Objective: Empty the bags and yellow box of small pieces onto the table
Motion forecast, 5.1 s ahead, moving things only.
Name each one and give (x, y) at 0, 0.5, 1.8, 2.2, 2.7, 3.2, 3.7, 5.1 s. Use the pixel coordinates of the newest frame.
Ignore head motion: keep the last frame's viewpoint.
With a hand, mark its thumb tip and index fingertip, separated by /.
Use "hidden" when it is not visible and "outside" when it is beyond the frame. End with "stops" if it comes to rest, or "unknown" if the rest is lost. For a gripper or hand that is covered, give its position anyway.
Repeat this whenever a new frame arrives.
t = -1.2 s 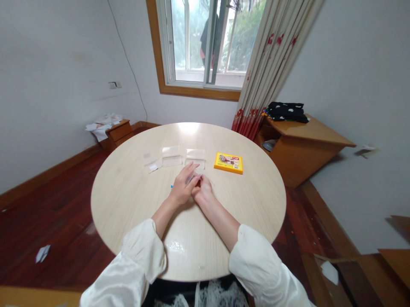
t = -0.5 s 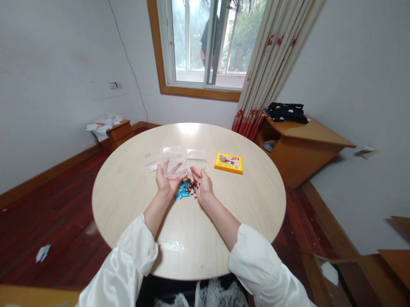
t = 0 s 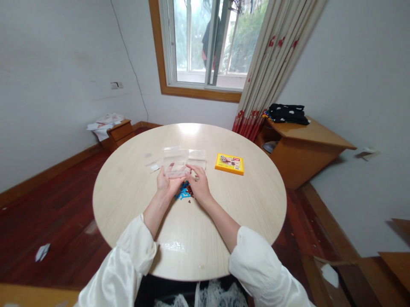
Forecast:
yellow hinged box: (229, 164) (229, 164) (227, 166) (226, 167) (228, 166) (233, 163) (226, 157) (180, 168)
clear plastic box: (176, 163) (210, 162) (198, 159) stops
clear plastic box: (197, 159) (194, 159) (179, 158) stops
small green pieces: hidden hidden hidden hidden (219, 169) (221, 168) (219, 175) (198, 184)
left hand: (164, 165)/(174, 163) (188, 163)/(189, 158) (171, 167)/(174, 167) (169, 164)/(171, 164) (169, 163)/(172, 163) (168, 163)/(171, 162) (173, 165)/(176, 165) unknown
right hand: (187, 173)/(185, 167) (211, 165)/(207, 165) (221, 172)/(226, 162) (225, 177)/(232, 161) (239, 163)/(240, 161) (243, 164)/(244, 165) (236, 154)/(239, 161) (201, 175)/(191, 173)

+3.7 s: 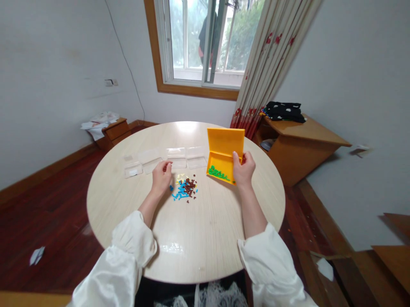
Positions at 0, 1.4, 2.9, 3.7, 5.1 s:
yellow hinged box: (224, 156) (177, 168) (233, 163) stops
small green pieces: (218, 174) (196, 184) (195, 179) (195, 179) (189, 181)
right hand: (235, 152)/(238, 159) (199, 175)/(188, 173) (216, 170)/(215, 162) (208, 169)/(207, 166) (183, 181)/(182, 175)

